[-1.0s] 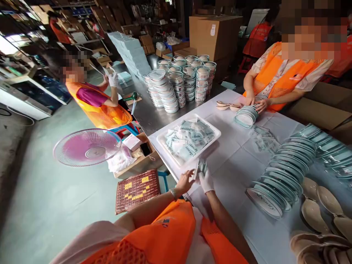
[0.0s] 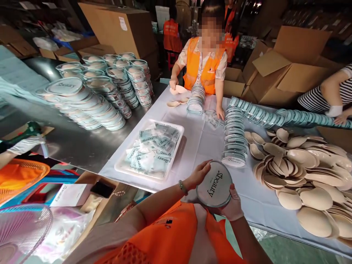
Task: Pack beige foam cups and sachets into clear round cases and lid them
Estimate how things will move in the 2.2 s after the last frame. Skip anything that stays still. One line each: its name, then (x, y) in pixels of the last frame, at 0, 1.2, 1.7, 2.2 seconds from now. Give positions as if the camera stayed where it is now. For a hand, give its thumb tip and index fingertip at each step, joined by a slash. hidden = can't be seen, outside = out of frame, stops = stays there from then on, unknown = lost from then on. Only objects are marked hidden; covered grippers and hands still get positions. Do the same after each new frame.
round white Sheauty lid: (215, 184) outside stops

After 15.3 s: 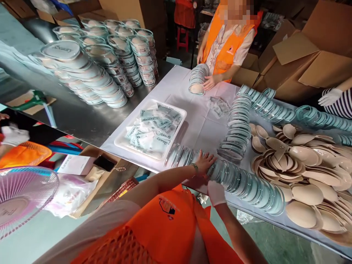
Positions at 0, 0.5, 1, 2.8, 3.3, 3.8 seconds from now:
left hand: (207, 178)/(217, 159) (202, 172)/(211, 153) (200, 172)/(209, 155) (179, 167)/(187, 147) (180, 165)/(187, 147) (181, 165)/(186, 143)

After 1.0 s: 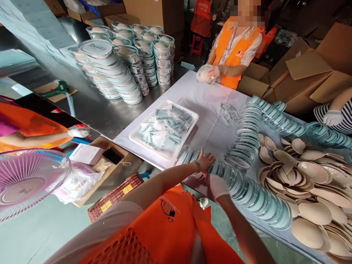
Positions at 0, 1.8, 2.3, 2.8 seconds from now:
left hand: (206, 176)/(217, 160) (186, 169)/(196, 150) (188, 167)/(196, 150) (189, 167)/(195, 146)

